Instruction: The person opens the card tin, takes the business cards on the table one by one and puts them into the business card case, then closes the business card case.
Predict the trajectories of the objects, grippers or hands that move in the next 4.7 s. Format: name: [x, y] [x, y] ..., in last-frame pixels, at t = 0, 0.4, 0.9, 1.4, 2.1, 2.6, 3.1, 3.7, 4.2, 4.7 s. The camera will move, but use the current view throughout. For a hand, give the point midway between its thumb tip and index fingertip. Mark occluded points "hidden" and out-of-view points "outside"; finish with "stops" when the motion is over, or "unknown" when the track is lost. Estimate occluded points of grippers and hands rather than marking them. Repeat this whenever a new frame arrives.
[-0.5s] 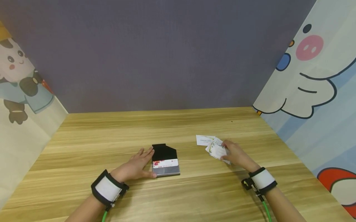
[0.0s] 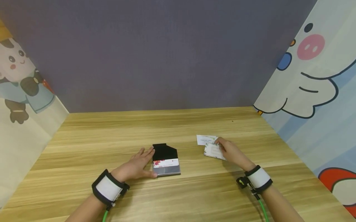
business card with green floral border: [215, 152] [204, 151] [189, 151] [174, 151] [165, 157] [165, 160] stops
right hand: [220, 146] [209, 145] [192, 146] [178, 147] [168, 152] [167, 157] [168, 160] [169, 163] [174, 157] [194, 152]

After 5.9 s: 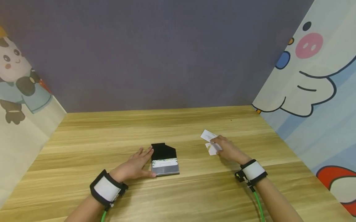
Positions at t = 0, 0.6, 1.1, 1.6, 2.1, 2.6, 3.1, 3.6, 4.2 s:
white business card with yellow swoosh: [214, 148] [211, 149] [207, 153] [207, 154] [206, 151] [198, 151] [185, 151] [170, 152] [163, 156]
white business card with yellow swoosh: [209, 136] [208, 137] [202, 141] stops
right hand: [217, 148] [213, 150] [208, 154] [207, 150] [205, 146] [194, 146] [182, 145] [168, 146] [161, 151]

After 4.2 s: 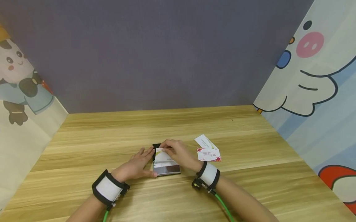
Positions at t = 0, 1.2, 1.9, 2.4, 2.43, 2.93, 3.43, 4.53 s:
white business card with yellow swoosh: [165, 155] [163, 161] [164, 163] stops
right hand: [162, 151] [164, 160] [166, 163] [178, 157] [179, 156] [200, 153] [212, 155] [213, 155]

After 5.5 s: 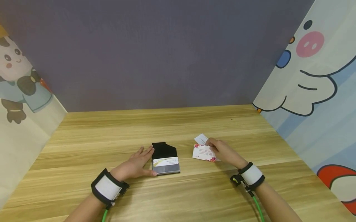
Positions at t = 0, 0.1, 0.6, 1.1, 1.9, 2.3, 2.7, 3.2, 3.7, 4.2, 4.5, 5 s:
business card with red flowers: [204, 153] [202, 152] [191, 151] [179, 151] [166, 154] [166, 157] [166, 159] stops
right hand: [211, 148] [209, 147] [197, 146] [185, 145] [170, 148] [169, 149] [169, 154] [169, 161] [170, 159] [186, 151] [199, 147] [208, 146]

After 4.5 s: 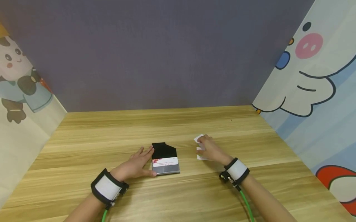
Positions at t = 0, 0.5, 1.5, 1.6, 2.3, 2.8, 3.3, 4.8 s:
white business card with yellow swoosh: [200, 139] [204, 142] [201, 144] [201, 144] [189, 146] [176, 150] [166, 153] [164, 162]
right hand: [198, 147] [208, 146] [209, 149] [209, 148] [198, 142] [184, 145] [173, 148] [172, 161]

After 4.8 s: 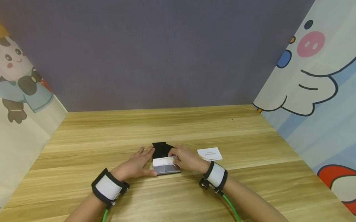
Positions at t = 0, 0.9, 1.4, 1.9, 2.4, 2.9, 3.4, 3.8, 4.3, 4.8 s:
white business card with yellow swoosh: [210, 154] [210, 154] [211, 156] [213, 156] [211, 155] [204, 152] [188, 150] [175, 150] [165, 153] [164, 156]
right hand: [172, 161] [189, 156] [208, 154] [215, 157] [213, 156] [209, 148] [192, 144] [179, 145] [169, 149] [167, 152]

